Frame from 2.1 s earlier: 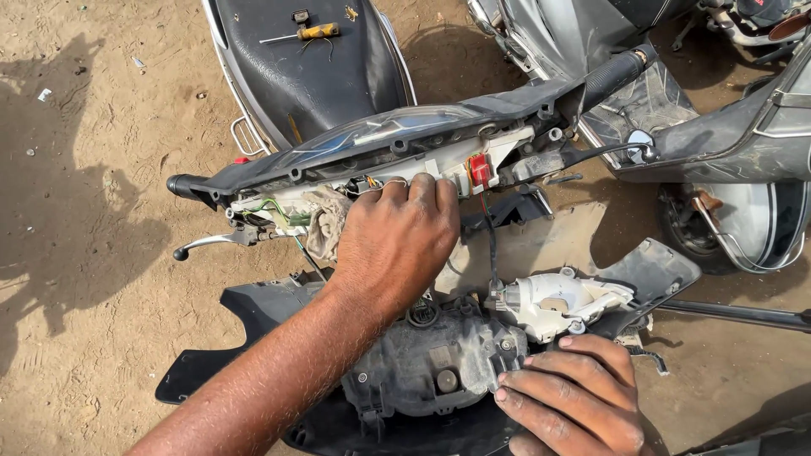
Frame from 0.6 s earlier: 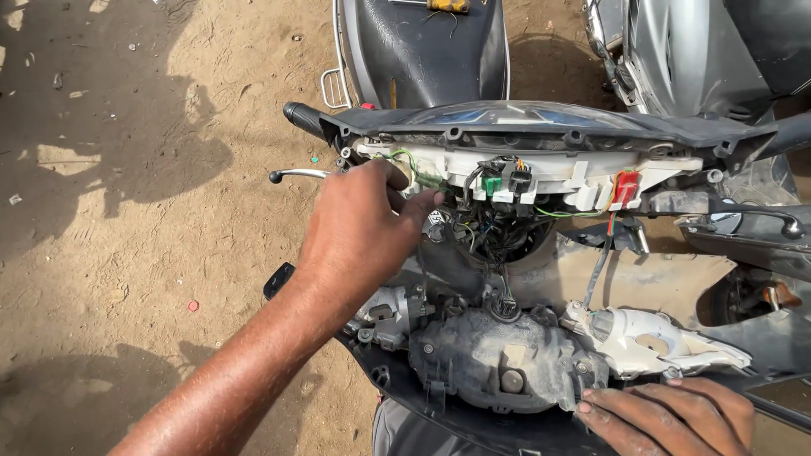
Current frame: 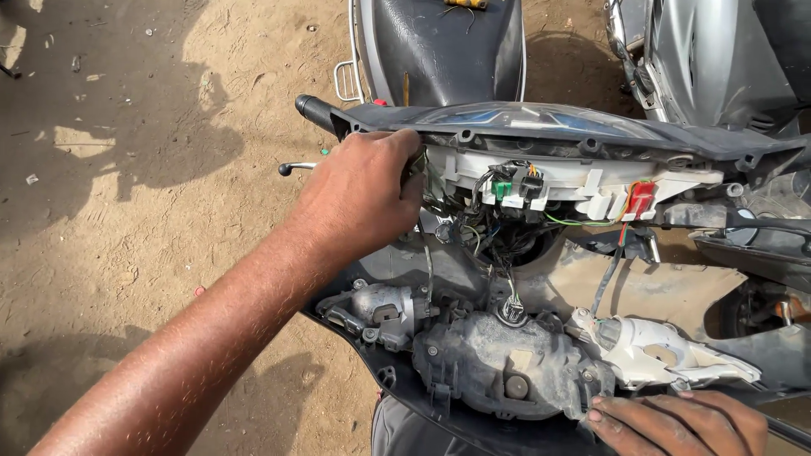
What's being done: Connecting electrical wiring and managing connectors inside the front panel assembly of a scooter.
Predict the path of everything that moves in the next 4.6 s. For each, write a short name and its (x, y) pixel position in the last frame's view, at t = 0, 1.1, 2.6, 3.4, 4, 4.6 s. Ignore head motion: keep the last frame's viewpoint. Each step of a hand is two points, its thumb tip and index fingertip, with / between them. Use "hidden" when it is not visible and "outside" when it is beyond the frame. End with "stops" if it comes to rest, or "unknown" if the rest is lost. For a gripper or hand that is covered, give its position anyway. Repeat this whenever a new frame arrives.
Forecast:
dirty beige rag: hidden hidden (344, 188) (347, 162) hidden hidden
left hand: (407, 183)/(397, 173) (411, 161)/(409, 162) (409, 202)/(435, 159) (414, 176)/(439, 159) (419, 175)/(427, 166) (425, 165)/(420, 164)
right hand: (604, 433)/(598, 416) (610, 449)/(603, 437) (604, 453)/(597, 450) outside/(597, 454) outside/(600, 448) outside/(602, 450)

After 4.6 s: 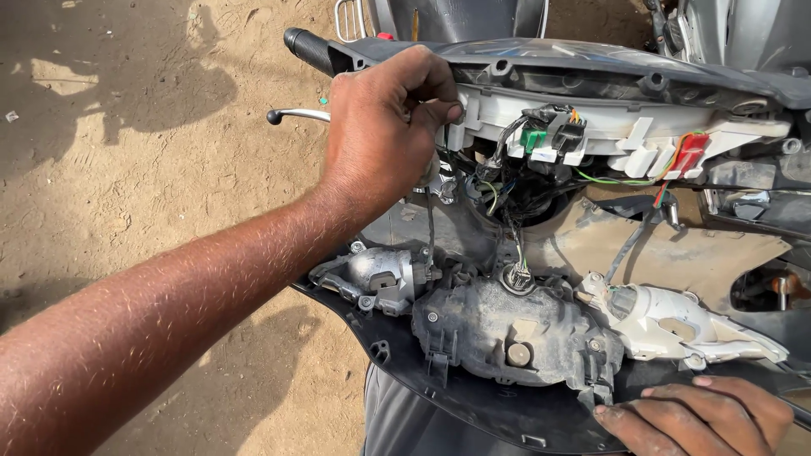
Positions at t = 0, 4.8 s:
left hand: (445, 99)/(439, 96) (454, 85)/(445, 87)

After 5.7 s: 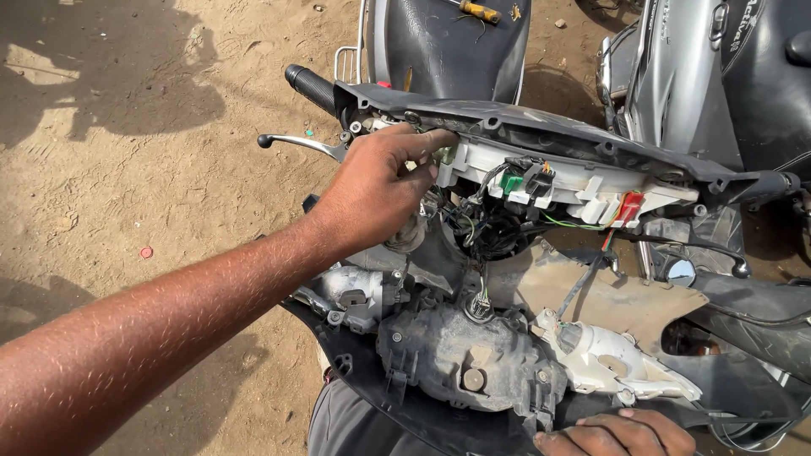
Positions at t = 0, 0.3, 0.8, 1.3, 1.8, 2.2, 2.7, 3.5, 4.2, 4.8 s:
dirty beige rag: (409, 233) (424, 221) (388, 201) (351, 181) (390, 176) (465, 214) (479, 221) (485, 220) (490, 218) (472, 220)
white connector with green wires: (444, 160) (439, 157) (432, 153) (425, 148) stops
green wire with clear terminal sleeves: (566, 224) (566, 224) (566, 224) (566, 224) (578, 255) (608, 212) (621, 201) hidden hidden (639, 191)
left hand: (433, 170)/(453, 137) (447, 150)/(443, 151) (449, 153)/(438, 162) (440, 195)/(446, 171) (471, 237)/(481, 215) (566, 267)/(601, 224) (586, 256)/(600, 211) (606, 234)/(618, 205) (607, 229)/(612, 201) (586, 228)/(595, 197)
right hand: (553, 445)/(549, 437) (559, 444)/(556, 432) (563, 440)/(556, 432) (621, 331)/(636, 302) (576, 287)/(599, 267) (635, 220)/(635, 199) (637, 224)/(627, 206) (664, 203)/(663, 175) (656, 210)/(661, 183) (631, 204)/(645, 178)

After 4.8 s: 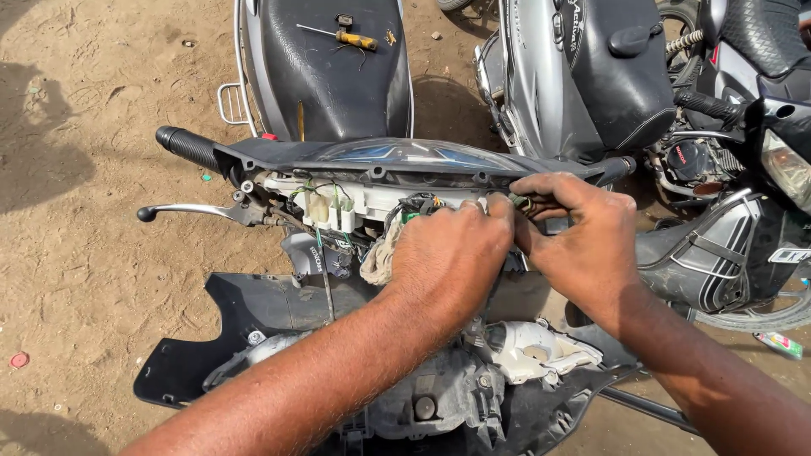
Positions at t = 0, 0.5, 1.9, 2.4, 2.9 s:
right hand: (512, 213)/(516, 189) (519, 212)/(510, 188) (534, 225)/(541, 206) unknown

